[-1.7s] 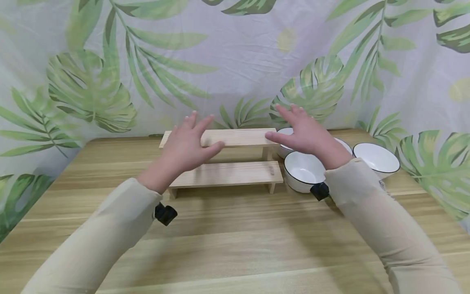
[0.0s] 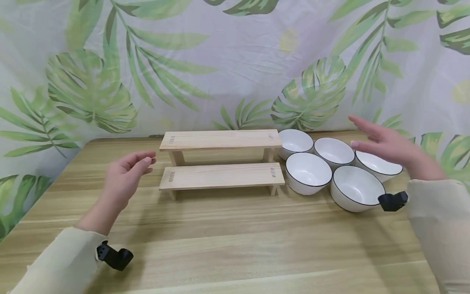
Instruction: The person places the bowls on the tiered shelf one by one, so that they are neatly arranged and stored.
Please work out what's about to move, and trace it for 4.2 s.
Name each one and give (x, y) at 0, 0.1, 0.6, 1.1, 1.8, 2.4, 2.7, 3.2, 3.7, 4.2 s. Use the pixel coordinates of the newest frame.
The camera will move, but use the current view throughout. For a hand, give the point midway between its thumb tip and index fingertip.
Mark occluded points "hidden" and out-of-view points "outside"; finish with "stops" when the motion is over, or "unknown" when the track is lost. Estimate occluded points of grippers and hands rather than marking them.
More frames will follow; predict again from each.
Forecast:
white bowl with black rim: (378, 164) (378, 164) (378, 164) (378, 164) (374, 162) (376, 163) (377, 163) (377, 162) (380, 159) (385, 152)
left hand: (148, 156) (148, 159) (152, 169) (153, 173) (161, 176) stops
right hand: (340, 130) (345, 131) (364, 141) (369, 149) (363, 155) (364, 156) (365, 155) (369, 155) (372, 151) (374, 146)

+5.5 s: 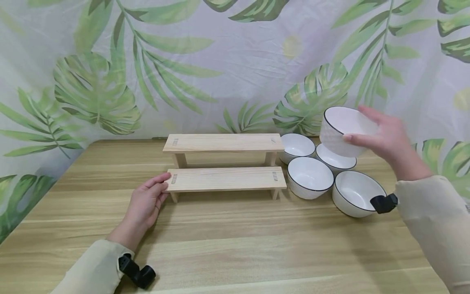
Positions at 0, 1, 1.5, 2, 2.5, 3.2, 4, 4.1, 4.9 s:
white bowl with black rim: (349, 131) (302, 123) (274, 122) (250, 122) (220, 116) (193, 113) (174, 124) (173, 125) (172, 131)
right hand: (341, 120) (293, 113) (267, 113) (242, 112) (214, 105) (186, 105) (165, 115) (165, 116) (161, 122)

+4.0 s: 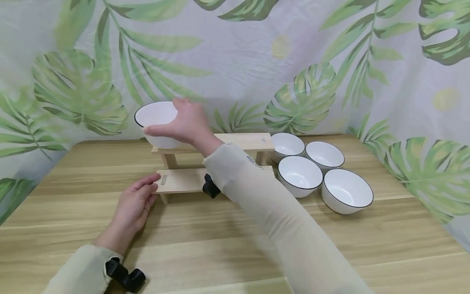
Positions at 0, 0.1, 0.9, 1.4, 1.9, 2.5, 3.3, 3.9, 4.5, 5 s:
right hand: (153, 115) (153, 116) (149, 122) (148, 114) (157, 108) (172, 109) (212, 118) (250, 129) (286, 137) (310, 148)

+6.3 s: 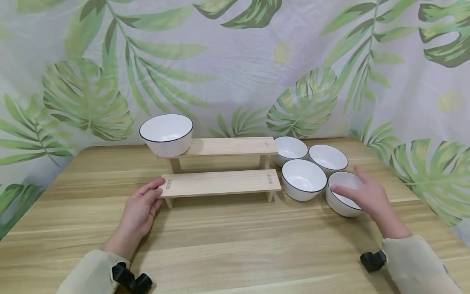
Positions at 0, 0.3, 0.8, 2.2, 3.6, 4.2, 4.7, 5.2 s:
white bowl with black rim: (350, 194) (348, 194) (346, 192) (349, 181) (312, 153) (288, 145) (267, 139) (246, 135)
right hand: (333, 173) (328, 179) (328, 180) (333, 169) (291, 142) (266, 135) (244, 128) (224, 127)

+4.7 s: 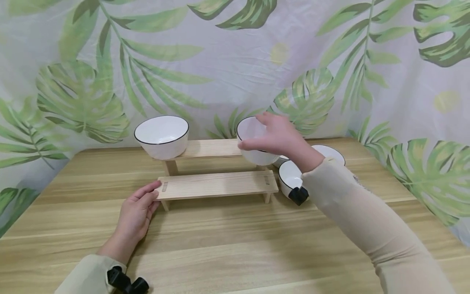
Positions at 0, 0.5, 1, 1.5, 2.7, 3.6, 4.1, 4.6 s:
white bowl with black rim: (261, 140) (240, 137) (227, 136) (219, 136) (212, 135) stops
right hand: (239, 130) (219, 128) (206, 131) (199, 134) (190, 124) (204, 116) (221, 116) (243, 122)

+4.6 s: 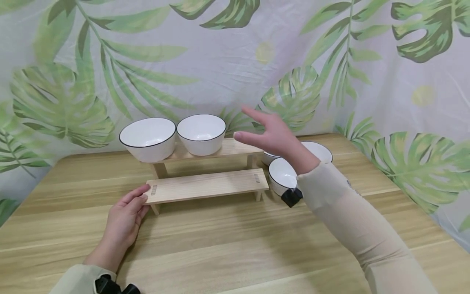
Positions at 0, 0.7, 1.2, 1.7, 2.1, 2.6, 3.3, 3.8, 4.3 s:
white bowl with black rim: (287, 178) (287, 178) (287, 178) (287, 177) (286, 177) (288, 177) (292, 177) (294, 173) (292, 157)
right hand: (230, 121) (277, 149) (283, 163) (278, 170) (277, 171) (279, 170) (284, 169) (286, 164) (286, 151)

